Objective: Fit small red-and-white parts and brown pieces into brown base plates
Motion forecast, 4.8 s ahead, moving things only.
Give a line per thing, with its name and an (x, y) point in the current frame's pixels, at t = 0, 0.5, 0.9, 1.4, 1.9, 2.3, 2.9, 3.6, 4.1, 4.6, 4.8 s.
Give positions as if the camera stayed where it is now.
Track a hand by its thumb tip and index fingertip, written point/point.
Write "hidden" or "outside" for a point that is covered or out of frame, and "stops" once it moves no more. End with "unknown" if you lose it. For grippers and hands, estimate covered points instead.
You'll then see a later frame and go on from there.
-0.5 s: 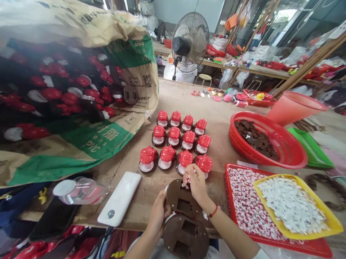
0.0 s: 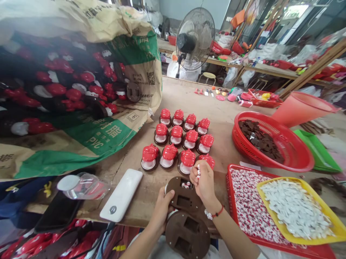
red toy with brown oval base: (184, 195) (180, 187) (176, 189) (175, 190) (172, 188) (170, 186) (179, 193) (178, 189) (178, 189) (180, 186) (179, 184)
red toy with brown oval base: (188, 235) (190, 224) (187, 224) (186, 225) (186, 224) (183, 222) (194, 233) (193, 229) (193, 228) (192, 223) (193, 218)
handful of small red-and-white parts: (198, 173) (209, 212) (201, 205) (201, 206) (194, 203) (193, 202) (184, 183) (187, 184) (186, 184) (213, 215) (210, 220)
left hand: (176, 190)/(173, 189) (171, 187)/(167, 197) (166, 190)/(164, 199) (166, 191)/(164, 198) (162, 191)/(161, 197) (158, 192)/(158, 193) (169, 192)/(170, 193) (168, 189)/(169, 191) stops
right hand: (199, 162)/(197, 171) (214, 201)/(206, 207) (205, 194)/(199, 204) (205, 197)/(198, 206) (199, 194)/(191, 204) (200, 194)/(191, 203) (184, 174)/(184, 184) (185, 174)/(185, 186) (185, 175)/(184, 187) (217, 205)/(209, 217) (213, 214)/(208, 222)

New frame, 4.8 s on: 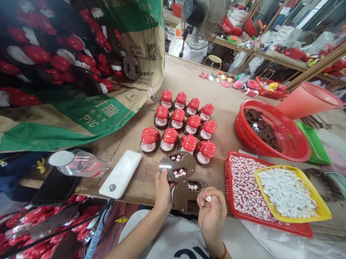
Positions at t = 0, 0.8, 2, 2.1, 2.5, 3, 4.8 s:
red toy with brown oval base: (177, 166) (177, 166) (174, 165) (175, 165) (169, 163) stops
red toy with brown oval base: (190, 197) (191, 196) (190, 195) (189, 193) (183, 193) (184, 193) (180, 193)
handful of small red-and-white parts: (208, 199) (207, 206) (195, 203) (192, 203) (184, 202) (185, 201) (182, 202)
left hand: (165, 169)/(166, 171) (164, 169)/(166, 172) (163, 168)/(165, 172) (163, 169)/(166, 171) (160, 168)/(162, 167) stops
right hand: (211, 194)/(206, 201) (215, 196)/(204, 206) (202, 202)/(195, 197) (195, 206)/(186, 195) (236, 189)/(231, 180) (235, 190)/(228, 181) (280, 175)/(274, 175)

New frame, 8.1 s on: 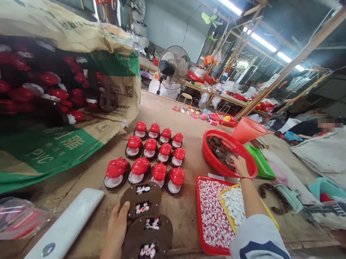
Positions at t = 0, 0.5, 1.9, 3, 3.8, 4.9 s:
red toy with brown oval base: (141, 199) (144, 203) (143, 208) (143, 208) (153, 226) (151, 222)
red toy with brown oval base: (148, 239) (151, 244) (152, 250) (149, 250) outside outside
handful of small red-and-white parts: (148, 251) (150, 257) outside outside outside outside
small white plastic pieces: (155, 223) (157, 228) (156, 235) (155, 234) outside outside
small brown cover piece: hidden (182, 213) (144, 197) (145, 196) (152, 212) (153, 208)
brown rectangular cover piece: hidden (182, 213) (175, 221) (175, 221) hidden (180, 206)
brown rectangular cover piece: hidden (183, 213) (185, 234) stops
left hand: (129, 202)/(132, 202) (131, 205)/(133, 202) (130, 209)/(132, 207) (129, 209)/(131, 207) (140, 219)/(140, 228) (138, 215)/(139, 217)

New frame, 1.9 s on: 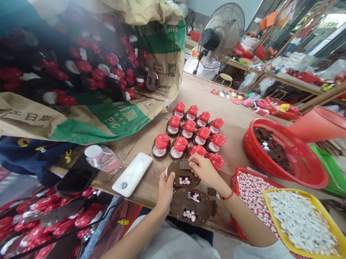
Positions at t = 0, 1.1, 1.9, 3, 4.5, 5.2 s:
red toy with brown oval base: (183, 174) (183, 174) (191, 190) (190, 186) (191, 178) (192, 180)
red toy with brown oval base: (191, 206) (189, 206) (197, 232) (191, 226) (191, 214) (192, 215)
handful of small red-and-white parts: (190, 215) (187, 215) (193, 243) (187, 234) (187, 224) (189, 222)
small white plastic pieces: (195, 197) (194, 196) (200, 220) (196, 216) (195, 206) (196, 205)
small brown cover piece: (185, 165) (184, 165) (191, 180) (191, 176) (191, 171) (193, 171)
brown rectangular cover piece: (212, 192) (212, 192) hidden (219, 183) (193, 183) (192, 185)
left hand: (174, 171)/(173, 170) (173, 171)/(173, 170) (181, 181)/(181, 188) (180, 178)/(179, 179) (187, 181)/(183, 173) (189, 178)/(182, 171)
right hand: (191, 164)/(189, 164) (190, 163)/(188, 164) (197, 181)/(199, 179) (221, 186)/(223, 185) (197, 188)/(189, 188) (213, 179)/(213, 177)

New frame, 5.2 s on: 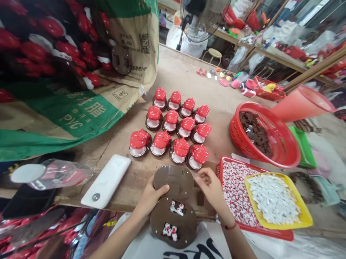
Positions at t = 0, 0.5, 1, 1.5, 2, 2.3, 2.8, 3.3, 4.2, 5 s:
red toy with brown oval base: (174, 183) (174, 181) (175, 183) (174, 182) (174, 179) (171, 177) (171, 176) (168, 179) (171, 184) (172, 185)
red toy with brown oval base: (174, 222) (175, 220) (175, 224) (174, 222) (176, 219) (174, 215) (172, 213) (172, 217) (179, 222) (181, 227)
handful of small red-and-white parts: (170, 231) (171, 230) (171, 233) (172, 233) (174, 229) (173, 226) (172, 224) (170, 228) hidden hidden
small brown cover piece: (200, 180) (198, 182) (180, 210) (177, 208) (180, 205) (178, 202) (177, 202) (174, 204) (178, 210) (181, 212)
brown rectangular cover piece: (201, 199) (201, 199) (201, 199) (201, 199) (201, 199) (201, 199) (201, 199) (199, 197) (177, 236) (179, 240)
left hand: (170, 182)/(164, 172) (170, 183)/(166, 175) (171, 185)/(166, 175) (170, 185)/(166, 176) (170, 183)/(166, 175) (170, 180)/(165, 172) (168, 180)/(165, 175) (165, 184)/(160, 174) (167, 190)/(160, 179) (168, 191)/(160, 178)
right hand: (196, 178)/(196, 176) (200, 186)/(198, 179) (182, 215)/(177, 208) (181, 213)/(177, 207) (184, 208)/(174, 204) (184, 222)/(177, 207) (173, 238)/(175, 215) (201, 197)/(198, 189) (185, 239)/(186, 233) (189, 242)/(186, 245)

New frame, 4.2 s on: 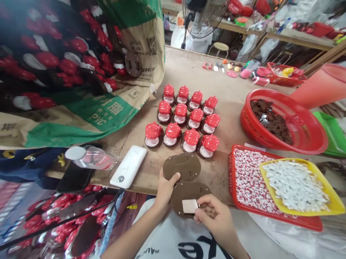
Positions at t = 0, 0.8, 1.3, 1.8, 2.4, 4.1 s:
red toy with brown oval base: (182, 167) (183, 168) (181, 171) (135, 220) outside hidden
red toy with brown oval base: (191, 199) (193, 202) (191, 205) outside outside hidden
left hand: (178, 171)/(171, 163) (179, 172)/(171, 163) (176, 175)/(169, 165) (121, 235)/(124, 199) outside (188, 163)/(193, 153)
right hand: (197, 208)/(197, 206) (201, 212)/(198, 217) (199, 209)/(204, 190) outside (169, 249)/(156, 245) (234, 201)/(221, 187)

